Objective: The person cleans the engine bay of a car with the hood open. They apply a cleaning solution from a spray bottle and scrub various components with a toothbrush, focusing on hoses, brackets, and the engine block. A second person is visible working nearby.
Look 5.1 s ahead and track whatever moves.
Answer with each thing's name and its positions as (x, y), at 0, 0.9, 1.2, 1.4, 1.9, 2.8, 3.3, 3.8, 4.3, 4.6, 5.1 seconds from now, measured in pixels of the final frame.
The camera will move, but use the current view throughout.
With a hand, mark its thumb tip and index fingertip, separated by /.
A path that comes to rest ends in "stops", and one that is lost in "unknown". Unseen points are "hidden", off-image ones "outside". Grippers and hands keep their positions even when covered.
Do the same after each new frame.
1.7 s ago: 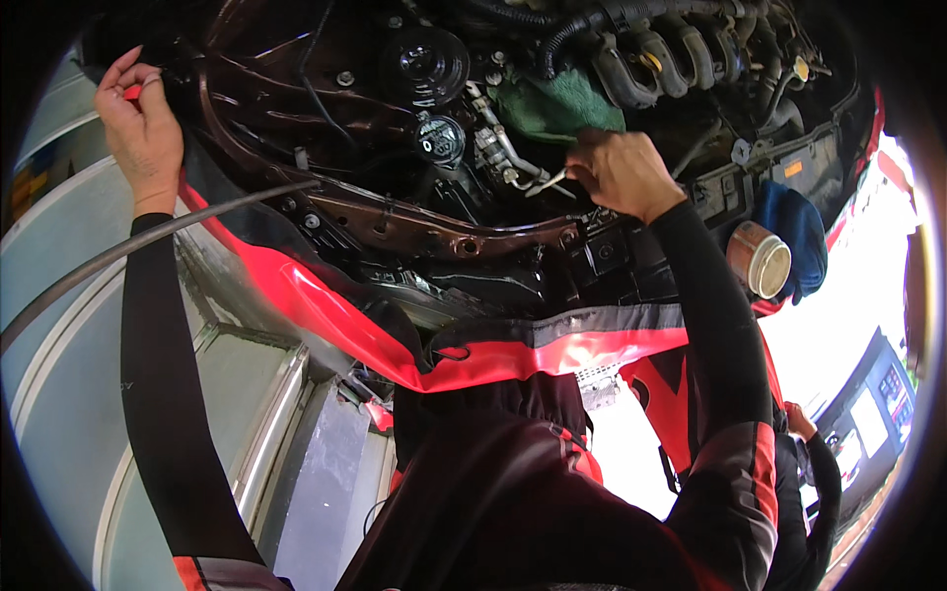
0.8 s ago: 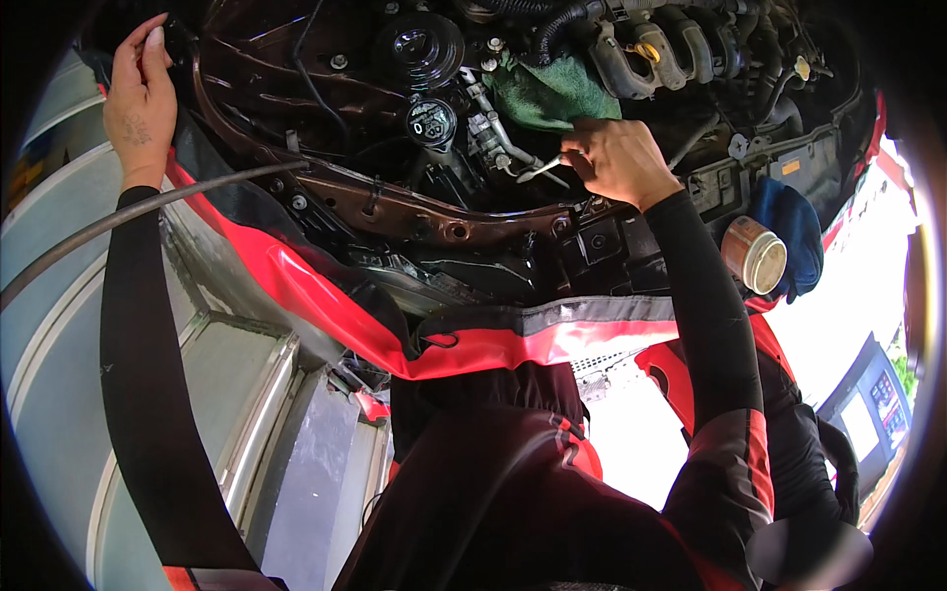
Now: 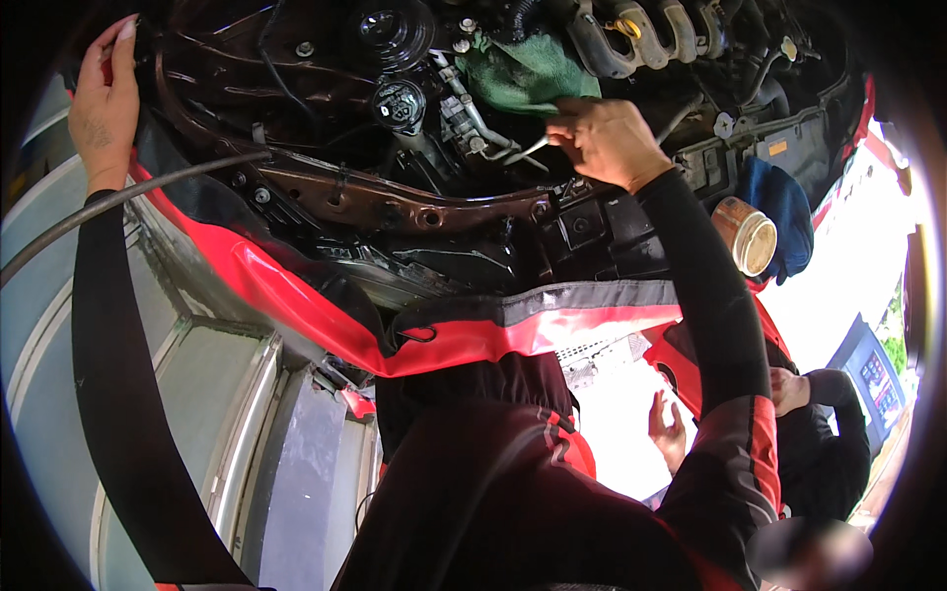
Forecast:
green and white toothbrush: (540, 143) (561, 148) (550, 146) (554, 151) (565, 162) (538, 152) (529, 151) (498, 121) (498, 121) (491, 114) (476, 94)
right hand: (571, 142)/(572, 135) (586, 145)/(581, 138) (582, 148)/(578, 138) (580, 151)/(577, 143) (581, 158)/(580, 155) (556, 158)/(549, 153) (539, 156)/(539, 153) (514, 145)/(511, 139) (522, 144)/(507, 117) (516, 140)/(502, 114) (494, 104)/(497, 102)

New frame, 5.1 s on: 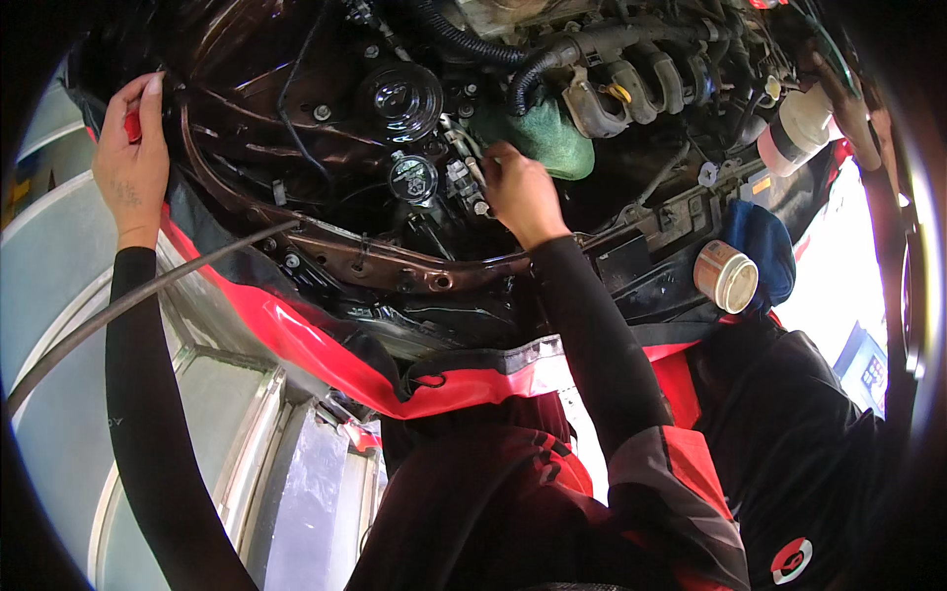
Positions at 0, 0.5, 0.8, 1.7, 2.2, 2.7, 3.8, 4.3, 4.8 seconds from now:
green and white toothbrush: (479, 155) (481, 174) (472, 155) (475, 150) (471, 140) (460, 137) (489, 157) (512, 187) (516, 180)
right hand: (495, 165)/(498, 162) (487, 179)/(492, 178) (480, 171)/(484, 166) (485, 166)/(487, 163) (481, 153)/(482, 154) (474, 149)/(477, 155) (499, 171)/(502, 169) (527, 189)/(523, 182) (534, 193)/(533, 189)

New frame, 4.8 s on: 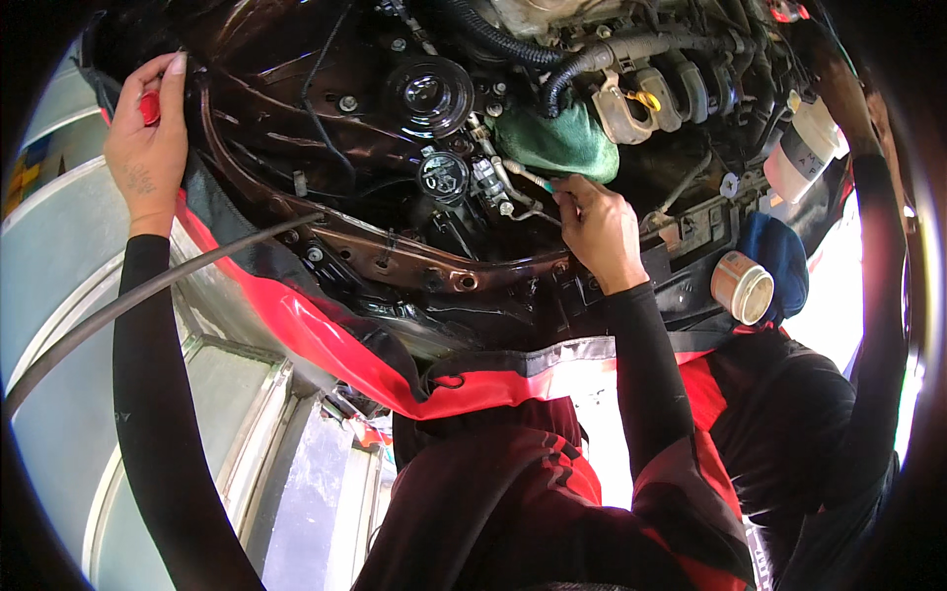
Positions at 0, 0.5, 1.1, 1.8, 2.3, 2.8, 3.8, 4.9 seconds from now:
green and white toothbrush: (542, 182) (507, 148) (500, 155) (495, 125) (491, 143) (497, 139) (488, 137) (488, 143)
right hand: (559, 195)/(558, 192) (522, 161)/(532, 167) (510, 157)/(522, 163) (508, 123)/(518, 124) (492, 126)/(510, 127) (495, 128)/(508, 128) (497, 135)/(509, 129) (495, 142)/(507, 139)

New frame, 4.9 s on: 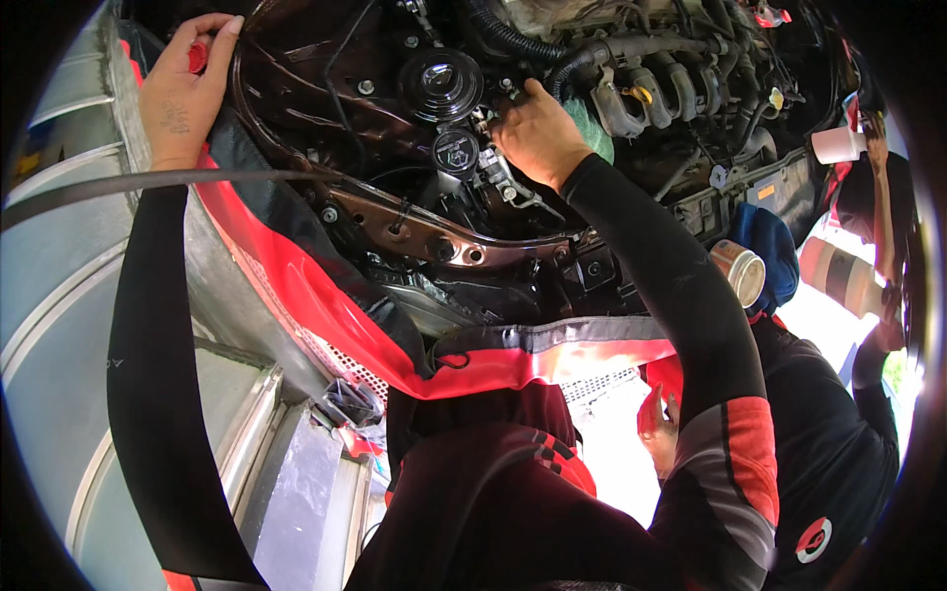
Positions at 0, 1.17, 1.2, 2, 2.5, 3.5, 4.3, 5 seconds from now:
green and white toothbrush: (493, 134) (555, 201) (556, 200) (544, 183) (554, 198) (550, 197) (554, 196) (547, 201)
left hand: (221, 29)/(212, 20) (375, 214)/(372, 187) stops
right hand: (500, 133)/(510, 132) (564, 199)/(562, 194) (566, 196)/(564, 192) (564, 185)/(557, 180) (574, 196)/(563, 188) (556, 205)/(558, 203) (571, 197)/(570, 196) (568, 204)/(568, 200)

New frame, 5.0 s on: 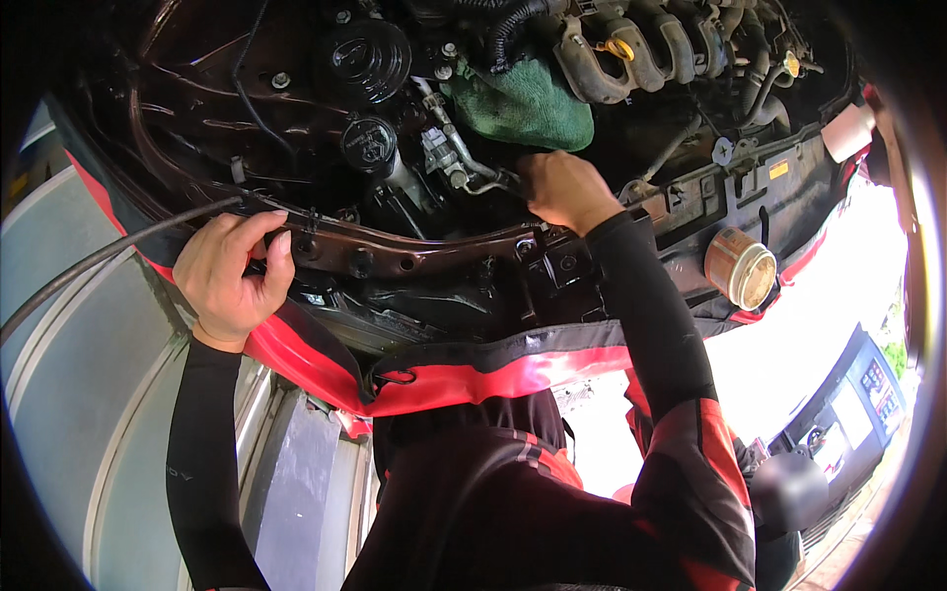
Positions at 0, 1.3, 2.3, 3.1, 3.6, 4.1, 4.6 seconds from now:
green and white toothbrush: (516, 180) (501, 168) (461, 104) (448, 120) (449, 114) (448, 125) outside
left hand: (282, 226)/(279, 210) (282, 230)/(279, 215) (290, 235)/(284, 222) (289, 232)/(284, 221) (290, 232)/(283, 222) (291, 232)/(285, 222) (298, 240)/(288, 225)
right hand: (540, 184)/(541, 178) (529, 171)/(517, 166) (486, 122)/(485, 114) (457, 120)/(465, 123) (470, 121)/(471, 119) (467, 134)/(470, 131) outside

